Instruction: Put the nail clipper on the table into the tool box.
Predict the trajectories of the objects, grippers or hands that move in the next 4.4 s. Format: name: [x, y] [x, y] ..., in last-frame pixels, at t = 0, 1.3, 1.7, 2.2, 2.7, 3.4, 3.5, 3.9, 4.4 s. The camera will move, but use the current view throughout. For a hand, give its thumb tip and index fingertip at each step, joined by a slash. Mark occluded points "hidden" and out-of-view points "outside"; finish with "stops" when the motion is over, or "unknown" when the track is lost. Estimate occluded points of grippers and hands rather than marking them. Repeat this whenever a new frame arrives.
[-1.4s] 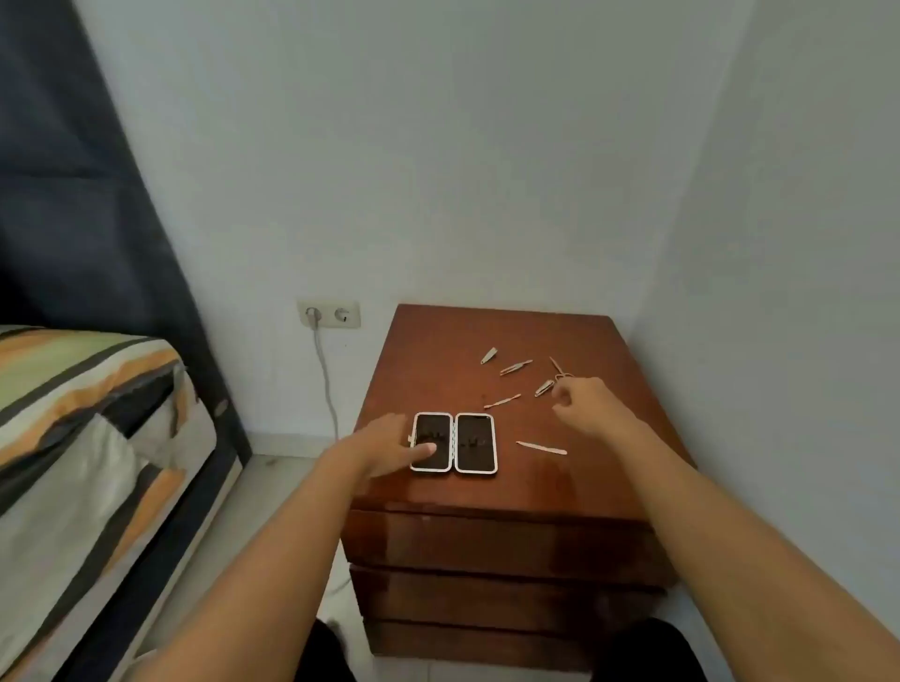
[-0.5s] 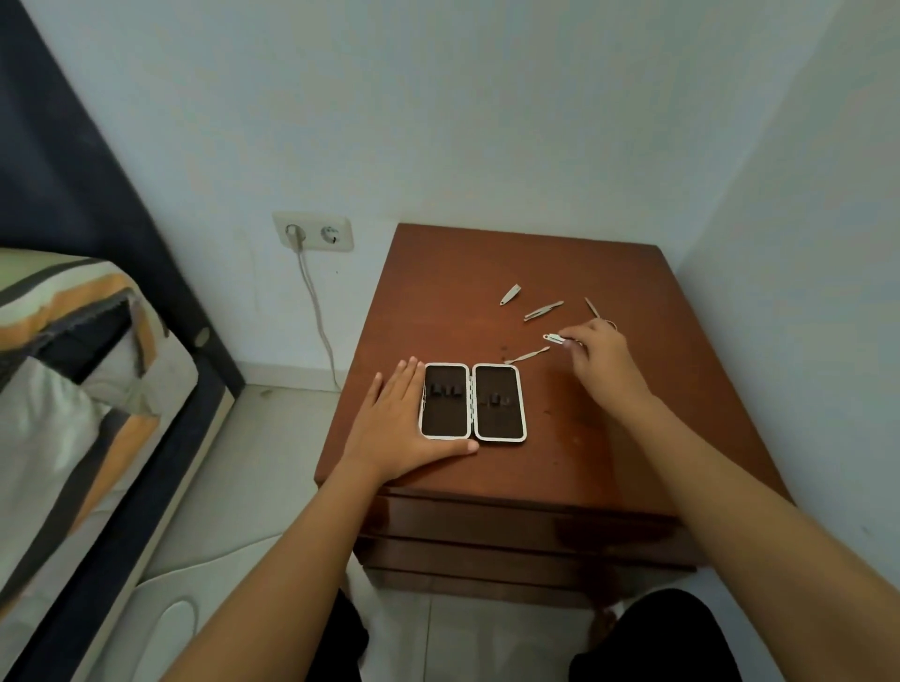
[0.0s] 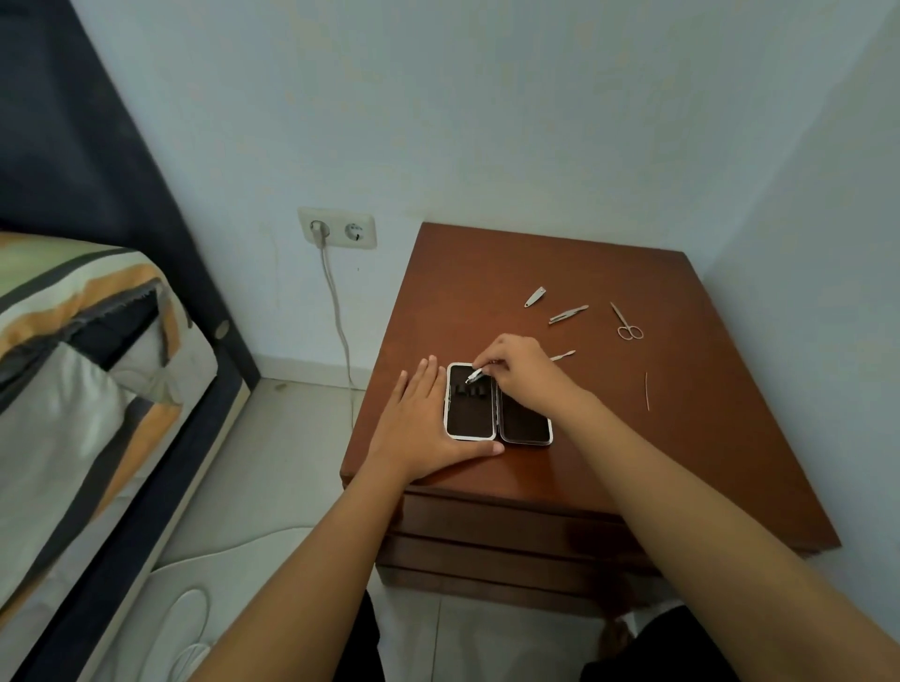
slim nail clipper: [477, 375] [465, 390] stops
wide nail clipper: [534, 297] [533, 297] [507, 313] [486, 379] [485, 389] stops
small scissors: [624, 323] [624, 323] [624, 323] [624, 323] [624, 323] [608, 326] [594, 327] [494, 418] [486, 411]
left hand: [502, 445]/[450, 354] [502, 444]/[451, 351] [503, 444]/[453, 351] [503, 443]/[454, 355] [504, 442]/[454, 353] [497, 439]/[463, 355] [497, 437]/[461, 356] [489, 434]/[453, 360] [475, 433]/[453, 366]
right hand: [490, 364]/[474, 365] [525, 287]/[535, 273] [500, 305]/[503, 296] [476, 366]/[478, 357] [604, 330]/[599, 323] [621, 329]/[620, 341] [595, 332]/[594, 351] [504, 427]/[516, 451] [499, 421]/[509, 440]

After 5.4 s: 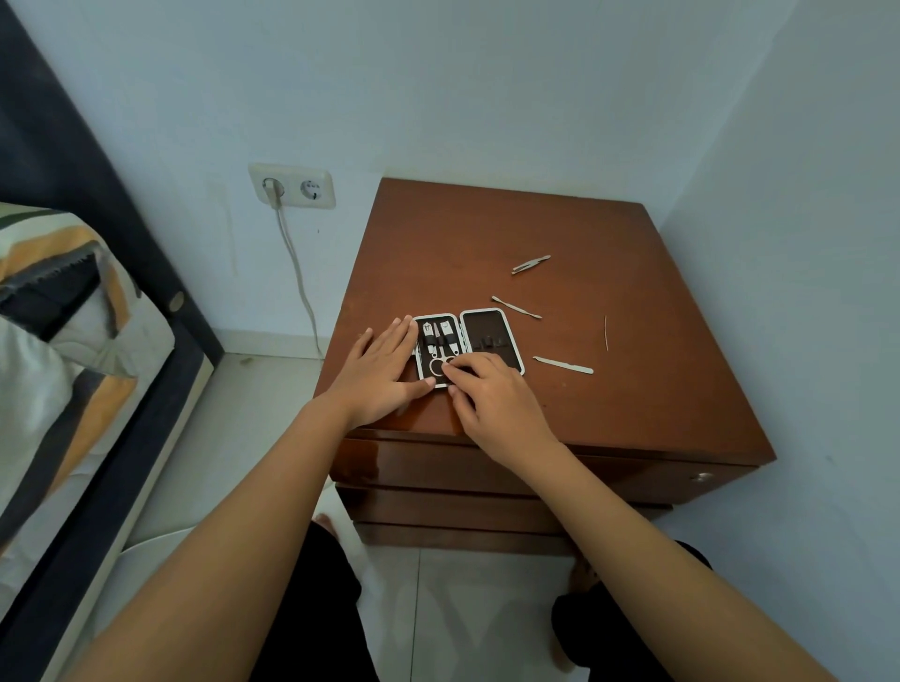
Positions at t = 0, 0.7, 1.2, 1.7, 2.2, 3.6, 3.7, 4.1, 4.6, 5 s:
metal tweezers: [530, 264] [530, 264] [523, 282] [493, 283] [486, 330] [490, 347] stops
flat metal nail file: [564, 364] [564, 364] [564, 364] [564, 364] [564, 364] [564, 364] [562, 363] [561, 356] [511, 358] [491, 362]
right hand: [455, 385]/[446, 368] [515, 320]/[496, 305] [538, 278]/[525, 277] [490, 289]/[494, 266] [482, 322]/[475, 298] [558, 359]/[550, 349] [578, 362]/[575, 356] [573, 360]/[576, 364] [524, 374]/[513, 368] [502, 371]/[495, 368]

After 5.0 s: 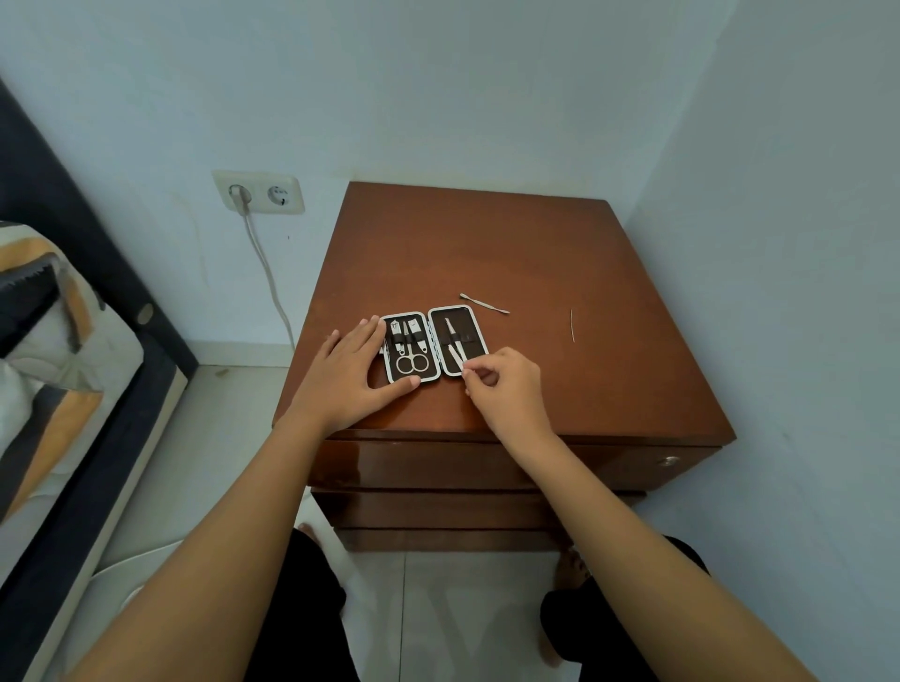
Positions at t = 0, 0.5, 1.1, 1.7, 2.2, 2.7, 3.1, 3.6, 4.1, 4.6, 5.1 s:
flat metal nail file: [457, 357] [444, 340] stops
double-ended cuticle pusher: [485, 304] [485, 304] [482, 303] [482, 330] [480, 361] [473, 359] [469, 354] [464, 339] stops
thin metal pick: [572, 325] [572, 325] [572, 325] [572, 325] [572, 325] [572, 325] [572, 325] [572, 325] [570, 321] [492, 348] [474, 354]
right hand: [469, 366]/[463, 364] [444, 375]/[452, 347] [502, 309]/[509, 310] [497, 339]/[492, 342] [497, 368]/[487, 367] [489, 363]/[481, 369] [475, 363]/[479, 344] [478, 355]/[485, 330] [567, 323]/[571, 331] [506, 352]/[501, 353] [484, 359]/[481, 360]

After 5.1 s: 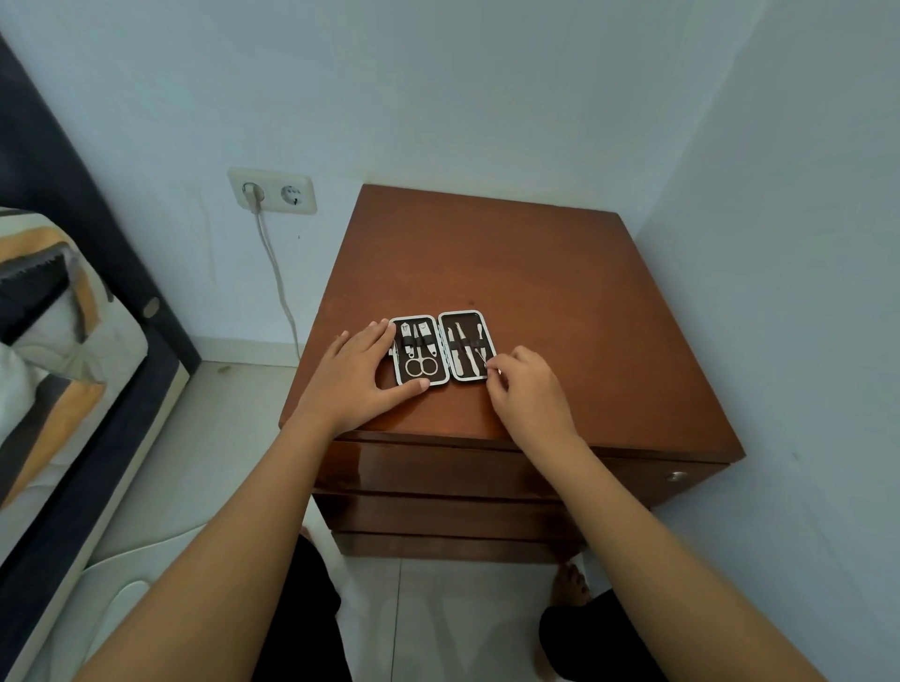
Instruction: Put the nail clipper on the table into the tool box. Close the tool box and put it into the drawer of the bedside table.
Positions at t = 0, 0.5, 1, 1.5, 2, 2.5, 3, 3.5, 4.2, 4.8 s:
checkered manicure case: [444, 349] [445, 348] [443, 349] [445, 348] [443, 349] [477, 353] [478, 364] stops
wooden top drawer: [499, 471] [499, 471] [499, 471] [499, 471] [499, 471] [499, 471] [499, 471] [499, 471] [503, 496] [511, 609]
left hand: [425, 382]/[395, 317] [426, 382]/[394, 318] [427, 381]/[394, 317] [426, 383]/[395, 317] [431, 382]/[403, 310] [465, 383]/[438, 348] [450, 365]/[439, 350] [391, 375]/[375, 346] [300, 440]/[293, 423] [255, 599]/[235, 560]
right hand: [494, 364]/[490, 366] [477, 369]/[479, 359] [482, 382]/[487, 351] [476, 382]/[480, 357] [500, 361]/[500, 370] [528, 313]/[519, 311] [507, 371]/[504, 364] [554, 390]/[552, 373] [720, 481]/[733, 468] [788, 633]/[805, 610]

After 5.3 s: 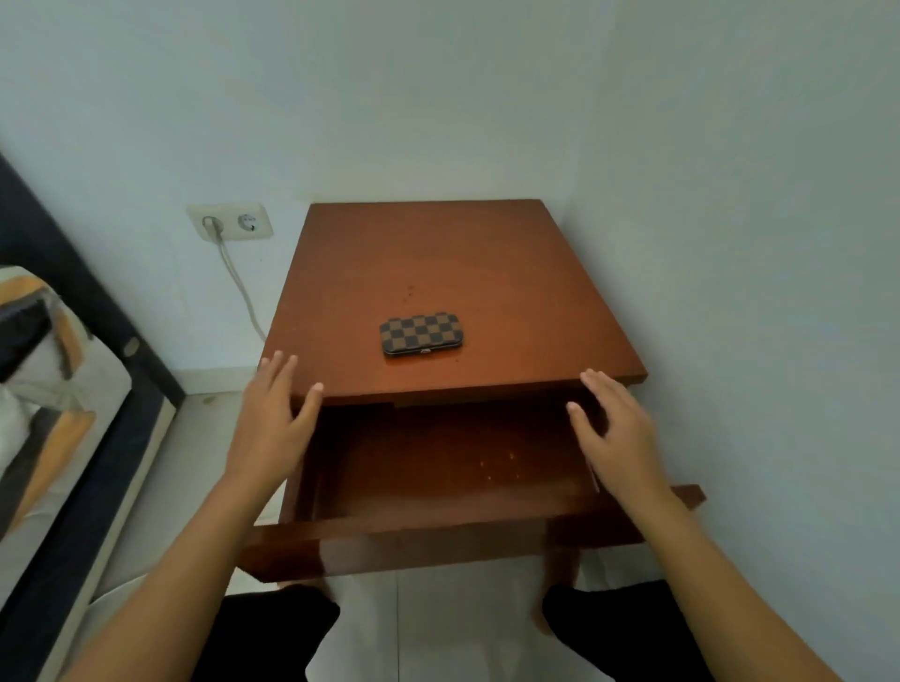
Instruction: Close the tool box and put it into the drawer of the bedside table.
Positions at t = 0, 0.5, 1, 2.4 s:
checkered manicure case: [422, 333] [414, 338] [433, 420] [447, 448]
wooden top drawer: [471, 540] [471, 540] [471, 540] [467, 506]
left hand: [319, 383]/[292, 351] [361, 354]/[342, 321] [360, 354]/[341, 324] [423, 506]/[394, 434]
right hand: [572, 406]/[581, 374] [395, 354]/[390, 309] [409, 443]/[403, 388] [474, 498]/[480, 443]

